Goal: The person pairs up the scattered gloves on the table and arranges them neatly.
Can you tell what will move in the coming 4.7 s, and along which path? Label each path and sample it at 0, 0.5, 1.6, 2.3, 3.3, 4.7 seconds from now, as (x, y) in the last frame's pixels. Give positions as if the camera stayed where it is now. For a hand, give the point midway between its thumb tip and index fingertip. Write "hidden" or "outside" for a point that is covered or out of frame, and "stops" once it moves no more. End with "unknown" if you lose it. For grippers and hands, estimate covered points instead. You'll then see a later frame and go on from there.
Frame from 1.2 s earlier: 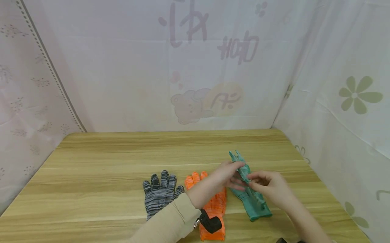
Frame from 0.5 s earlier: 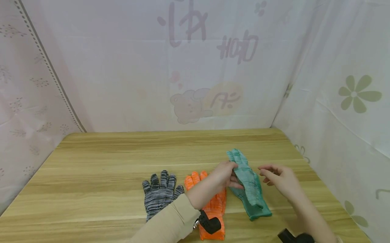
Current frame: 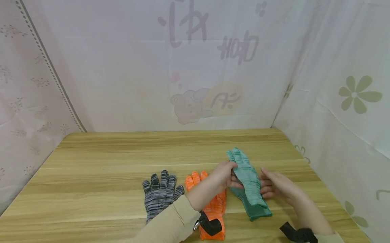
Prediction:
green knit glove: (249, 178) (251, 182) (249, 187) stops
left hand: (248, 166) (247, 171) (245, 184) (244, 182) (234, 172) (236, 180)
right hand: (264, 175) (266, 172) (266, 186) (269, 190) stops

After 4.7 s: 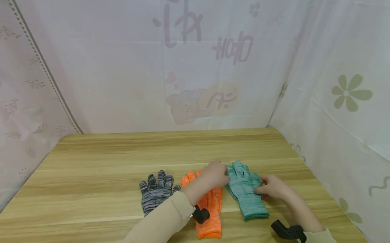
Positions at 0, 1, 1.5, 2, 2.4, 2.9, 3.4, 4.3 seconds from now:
left hand: (232, 179) (241, 204) (241, 206) (242, 207) (241, 207) (245, 205) (244, 208) (247, 227)
right hand: (265, 191) (254, 173) (253, 172) (254, 173) (253, 173) (247, 178) (245, 179) (253, 180)

